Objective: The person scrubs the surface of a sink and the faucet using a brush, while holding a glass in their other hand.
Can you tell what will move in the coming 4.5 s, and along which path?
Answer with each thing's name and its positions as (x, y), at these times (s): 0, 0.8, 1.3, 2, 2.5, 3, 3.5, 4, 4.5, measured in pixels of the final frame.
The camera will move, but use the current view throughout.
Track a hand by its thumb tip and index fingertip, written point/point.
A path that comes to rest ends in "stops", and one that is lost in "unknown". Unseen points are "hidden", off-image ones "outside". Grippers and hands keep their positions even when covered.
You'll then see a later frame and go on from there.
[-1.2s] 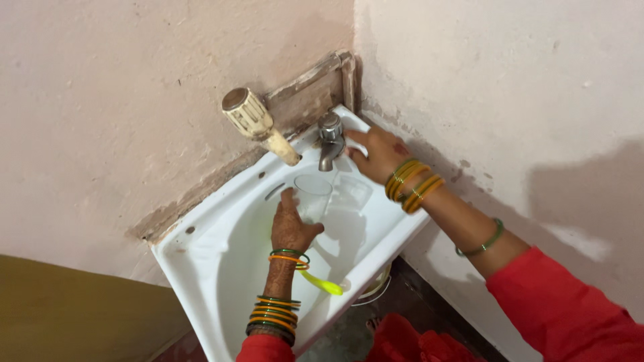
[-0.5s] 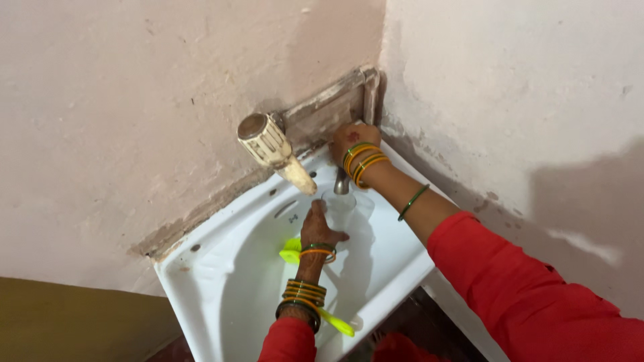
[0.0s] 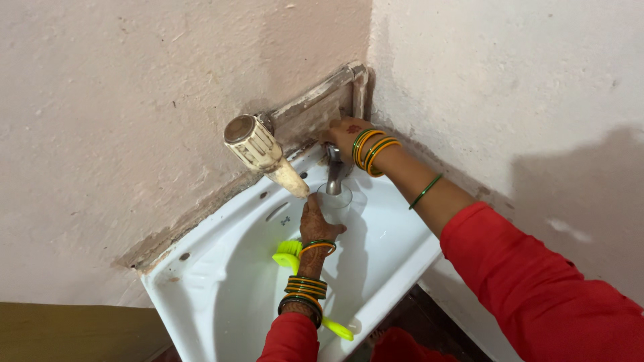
right hand: (347, 154)/(324, 142) (345, 164)/(338, 166) (341, 160)/(317, 143) (335, 153)/(323, 137) stops

